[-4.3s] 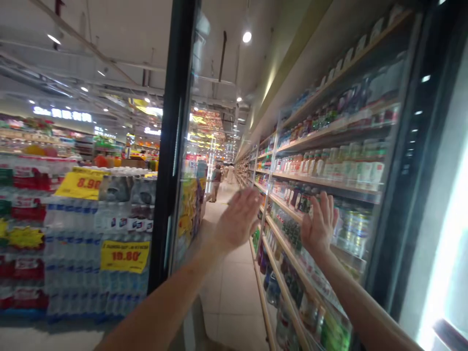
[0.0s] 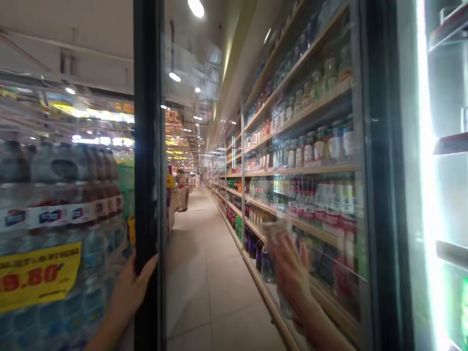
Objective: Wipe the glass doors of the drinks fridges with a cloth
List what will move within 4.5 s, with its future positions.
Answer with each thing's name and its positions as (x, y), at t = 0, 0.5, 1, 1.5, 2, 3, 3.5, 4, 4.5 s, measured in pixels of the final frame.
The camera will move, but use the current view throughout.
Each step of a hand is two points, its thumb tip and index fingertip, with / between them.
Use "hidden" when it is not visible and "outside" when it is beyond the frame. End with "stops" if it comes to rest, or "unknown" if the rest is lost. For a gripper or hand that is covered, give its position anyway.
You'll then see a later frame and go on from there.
small pale cloth: (278, 237) (304, 245) (264, 241) (275, 251) (207, 212) (305, 227) (336, 231) (308, 212) (271, 215)
left hand: (154, 256)/(149, 250) (160, 247)/(154, 245) (290, 269)/(290, 240) (267, 253)/(271, 236) (216, 215)/(206, 204) (227, 245)/(226, 224) (230, 253)/(225, 231) (232, 259)/(230, 239) (237, 268)/(241, 249)
right hand: (269, 264)/(258, 247) (292, 267)/(288, 247) unknown

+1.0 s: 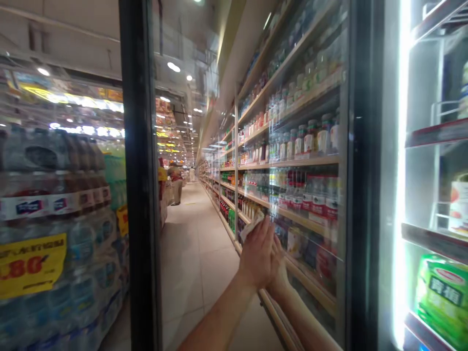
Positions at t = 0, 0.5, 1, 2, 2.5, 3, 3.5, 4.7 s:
small pale cloth: (252, 228) (262, 236) (196, 201) (291, 215) (318, 218) (294, 201) (259, 203) (176, 177)
left hand: (276, 253)/(276, 226) (255, 238)/(258, 223) (205, 203)/(195, 193) (217, 233)/(216, 213) (219, 240)/(215, 220) (221, 246)/(219, 227) (226, 254)/(229, 235) (209, 194)/(206, 175)

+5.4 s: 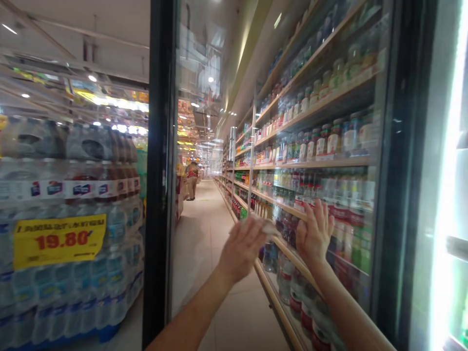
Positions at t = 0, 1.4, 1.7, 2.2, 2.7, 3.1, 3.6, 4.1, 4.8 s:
small pale cloth: (262, 230) (228, 203) (332, 206) (274, 211) (288, 212) (298, 209) (326, 196) (352, 193) (293, 207)
left hand: (256, 241)/(267, 229) (225, 224)/(214, 199) (202, 232)/(195, 209) (210, 224)/(200, 204) (210, 224)/(201, 204) (223, 224)/(213, 204) (229, 223)/(220, 204) (233, 226)/(226, 208) (233, 228)/(226, 209)
right hand: (301, 219)/(306, 202) (230, 214)/(228, 196) (311, 211)/(317, 195) (283, 220)/(281, 204) (297, 217)/(292, 202) (301, 214)/(297, 200) (320, 200)/(320, 189) (324, 200)/(324, 186) (301, 210)/(292, 199)

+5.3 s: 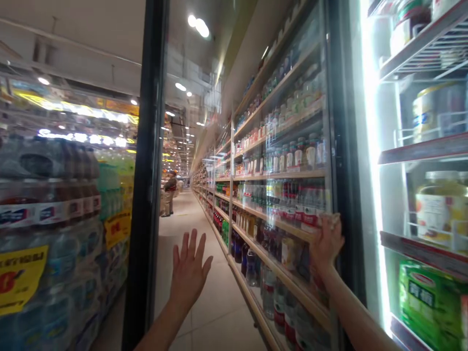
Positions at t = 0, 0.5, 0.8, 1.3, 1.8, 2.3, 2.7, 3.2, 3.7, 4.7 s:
small pale cloth: (328, 223) (292, 221) (273, 199) (220, 222) (172, 304) (220, 250) (254, 248) (290, 243) (315, 283) (297, 202)
left hand: (207, 254)/(204, 236) (208, 261)/(206, 241) (208, 263)/(206, 243) (179, 267)/(182, 244) (154, 294)/(153, 271) (186, 297)/(191, 270) (226, 290)/(230, 265) (255, 291)/(257, 268) (254, 289)/(257, 269) (230, 238)/(227, 216)
right hand: (306, 234)/(306, 218) (287, 240)/(284, 225) (268, 221)/(263, 205) (225, 234)/(213, 222) (171, 306)/(161, 297) (225, 268)/(211, 262) (259, 266)/(247, 258) (290, 264)/(280, 251) (318, 283)/(313, 264) (287, 218)/(293, 201)

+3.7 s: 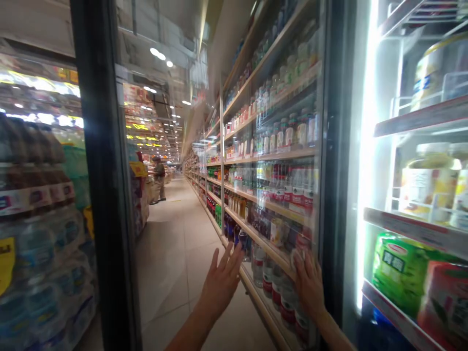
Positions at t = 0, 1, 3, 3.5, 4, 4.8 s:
small pale cloth: (299, 259) (284, 183) hidden (136, 139) (182, 158) (180, 147)
left hand: (240, 269)/(243, 250) (214, 222)/(209, 200) unknown
right hand: (302, 259)/(298, 243) (273, 200)/(280, 182) unknown

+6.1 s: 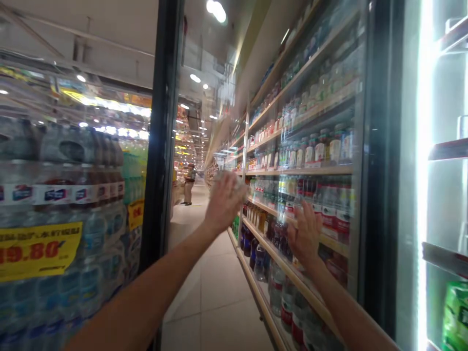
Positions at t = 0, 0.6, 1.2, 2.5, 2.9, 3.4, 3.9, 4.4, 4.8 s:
small pale cloth: (230, 185) (201, 184) (212, 202) (239, 215) (210, 186) (260, 212) (207, 177) (243, 181) (273, 171)
left hand: (234, 199)/(242, 187) (224, 206)/(232, 193) (220, 219)/(231, 208) (237, 222)/(249, 213) (228, 207)/(235, 193) (247, 213)/(261, 202) (222, 198)/(228, 183) (229, 209)/(217, 178) (231, 209)/(218, 180)
right hand: (290, 224)/(296, 207) (289, 224)/(297, 207) (288, 224)/(295, 207) (284, 225)/(298, 207) (283, 225)/(295, 206) (283, 225)/(291, 207) (288, 225)/(292, 206) (251, 197)/(243, 182) (275, 188)/(270, 171)

